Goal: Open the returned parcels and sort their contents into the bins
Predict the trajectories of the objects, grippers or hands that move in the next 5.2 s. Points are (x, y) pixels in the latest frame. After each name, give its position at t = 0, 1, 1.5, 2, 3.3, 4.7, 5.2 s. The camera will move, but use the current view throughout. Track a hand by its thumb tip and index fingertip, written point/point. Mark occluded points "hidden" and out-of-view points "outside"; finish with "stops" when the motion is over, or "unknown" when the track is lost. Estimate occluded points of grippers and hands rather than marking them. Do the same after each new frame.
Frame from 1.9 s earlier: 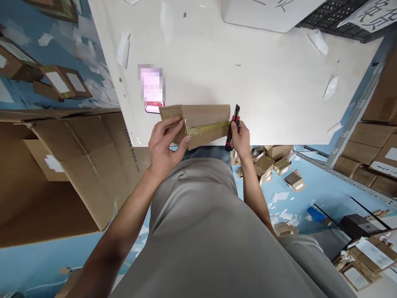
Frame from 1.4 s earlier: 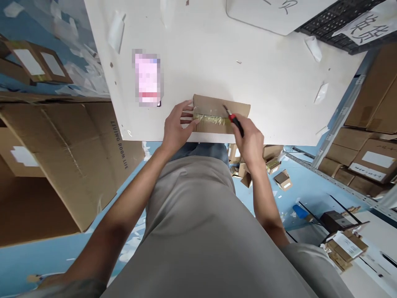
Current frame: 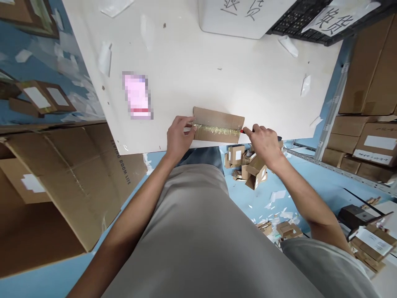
small long cardboard parcel: (217, 126) (196, 119) (183, 116) (182, 115) (222, 124) (225, 129) (225, 129)
red and black utility knife: (246, 131) (232, 124) (219, 129) hidden (215, 142) (220, 152) (225, 161)
left hand: (194, 128)/(196, 119) (202, 126)/(195, 107) (173, 123)/(162, 102) (161, 120)/(152, 103) (206, 124)/(204, 120) (209, 127)/(211, 123) (207, 126)/(210, 123)
right hand: (254, 135)/(245, 130) (235, 127)/(230, 126) (221, 124)/(216, 122) unknown

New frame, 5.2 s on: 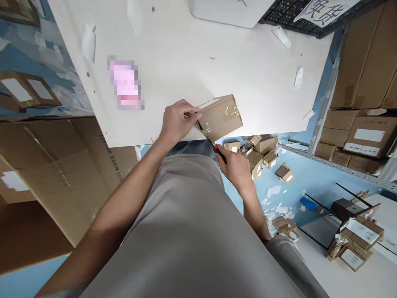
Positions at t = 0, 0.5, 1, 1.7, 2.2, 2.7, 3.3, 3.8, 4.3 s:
small long cardboard parcel: (218, 118) (217, 118) (211, 117) (205, 117) (204, 119) (204, 120) (205, 121) (206, 119) (218, 113)
red and black utility knife: (218, 151) (212, 139) (248, 126) (231, 130) (230, 132) (230, 138) (233, 148) (244, 120) (252, 111)
left hand: (199, 114)/(202, 112) (199, 114)/(202, 113) (192, 105)/(196, 104) (221, 126)/(228, 118) (221, 127)/(227, 119) (222, 128)/(228, 120) (220, 128)/(226, 121) (188, 123)/(173, 100) (202, 114)/(199, 98)
right hand: (218, 154)/(215, 145) (211, 143)/(208, 134) (242, 130)/(240, 121) (229, 134)/(228, 126) (228, 134)/(229, 127) (228, 140)/(230, 131) (232, 150)/(231, 143) (244, 121)/(242, 120) (234, 117)/(240, 107)

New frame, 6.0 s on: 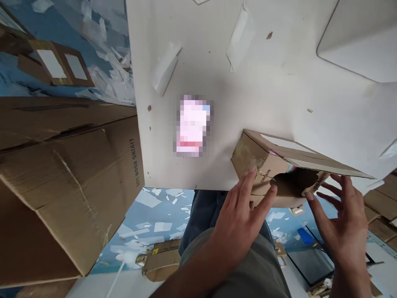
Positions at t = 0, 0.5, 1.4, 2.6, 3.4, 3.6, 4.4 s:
small long cardboard parcel: (285, 168) (287, 170) (288, 172) (275, 156) (322, 219) stops
green and pink product box: hidden hidden (291, 170) (264, 145) outside outside outside
left hand: (253, 205)/(282, 187) (263, 197)/(281, 182) (279, 182)/(279, 173) (281, 156)/(288, 142) unknown
right hand: (304, 196)/(337, 172) (304, 187)/(321, 167) (308, 177)/(296, 155) (280, 182)/(317, 148) (383, 250)/outside outside outside

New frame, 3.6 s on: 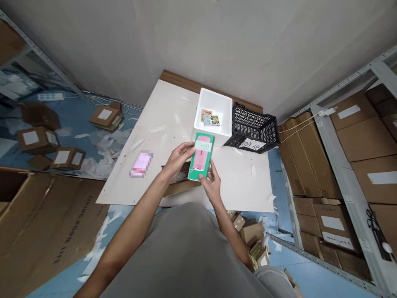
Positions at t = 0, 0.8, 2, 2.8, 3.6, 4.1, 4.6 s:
green and pink product box: (201, 156) (194, 157) (200, 157) (206, 163) (212, 161) (219, 170) (256, 122)
left hand: (198, 150)/(195, 145) (192, 150)/(191, 147) (196, 153)/(197, 150) (191, 145)/(190, 150) (195, 169)/(192, 169) (208, 181)/(204, 174) (254, 135)/(249, 127)
right hand: (199, 173)/(209, 158) (207, 173)/(210, 163) (217, 170)/(208, 166) (210, 181)/(220, 170) (222, 152)/(224, 148) (226, 164)/(229, 155) (262, 123)/(261, 121)

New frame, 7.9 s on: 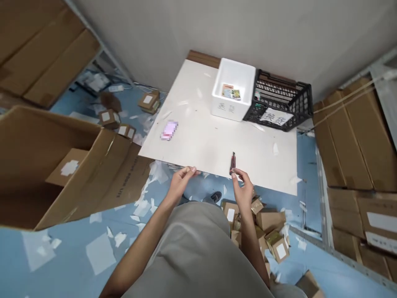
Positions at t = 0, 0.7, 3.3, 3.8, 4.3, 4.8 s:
large flat cardboard parcel with white label: (68, 168) (68, 168) (80, 178) (73, 179) outside (97, 109)
left hand: (196, 167)/(193, 177) (16, 198)/(45, 203) (78, 193)/(75, 200) (49, 195)/(41, 202) outside (28, 151)/(50, 145)
right hand: (234, 173)/(233, 170) (75, 180)/(88, 174) (79, 161)/(95, 161) unknown

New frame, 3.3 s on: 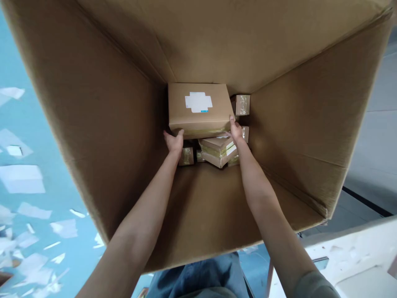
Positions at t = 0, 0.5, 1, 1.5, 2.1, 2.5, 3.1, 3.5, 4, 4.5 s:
large flat cardboard parcel with white label: (200, 109) (204, 125) (375, 283) outside outside outside stops
medium cardboard parcel with yellow tape: (217, 150) (217, 150) (217, 150) (217, 150) (217, 150) (217, 150) (217, 150) (217, 150) (226, 142) (228, 145)

